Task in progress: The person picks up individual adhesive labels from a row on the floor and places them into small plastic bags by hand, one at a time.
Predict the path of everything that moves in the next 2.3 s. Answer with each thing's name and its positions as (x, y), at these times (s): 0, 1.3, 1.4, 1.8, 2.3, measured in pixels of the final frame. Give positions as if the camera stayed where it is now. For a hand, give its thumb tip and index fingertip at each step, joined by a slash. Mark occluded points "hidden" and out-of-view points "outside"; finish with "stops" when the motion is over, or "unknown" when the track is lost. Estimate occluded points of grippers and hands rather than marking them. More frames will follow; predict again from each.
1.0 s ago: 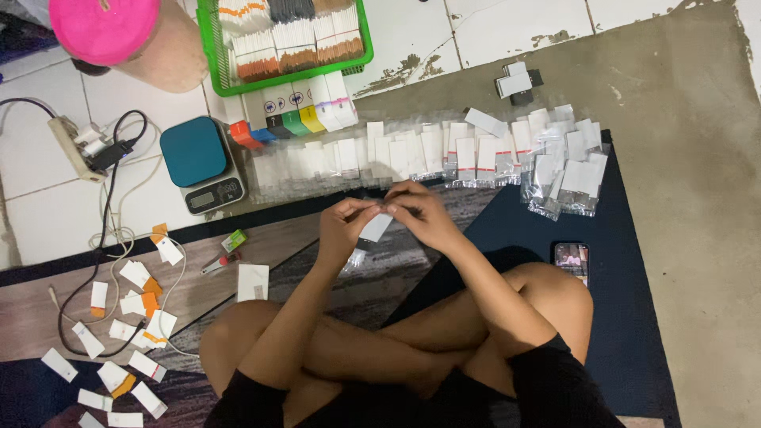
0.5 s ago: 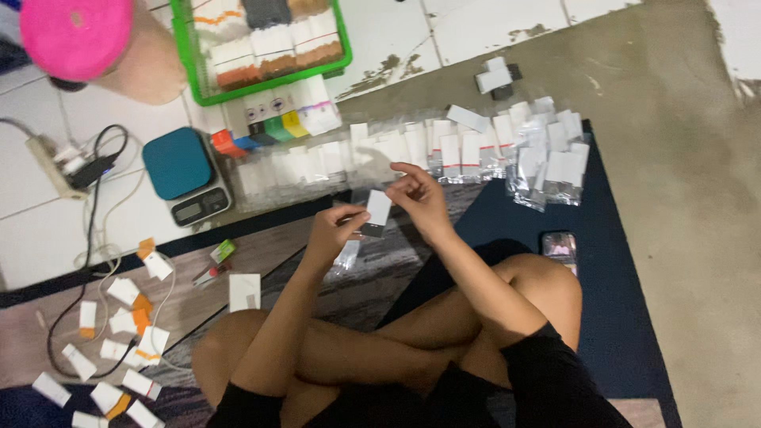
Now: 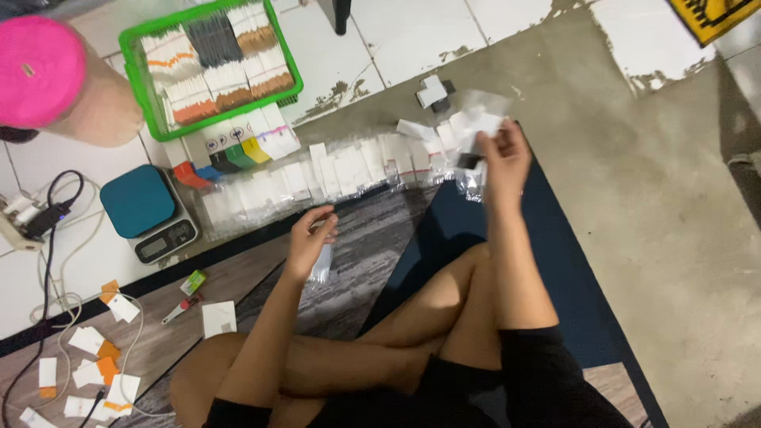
small clear plastic bag: (320, 263) (321, 231) stops
loose white label: (415, 130) (419, 110) (421, 107) (432, 89) (434, 90)
right hand: (480, 133)/(494, 123) (434, 106)/(424, 98) (436, 102)/(428, 96) (442, 77)/(441, 78) (442, 98)/(437, 83)

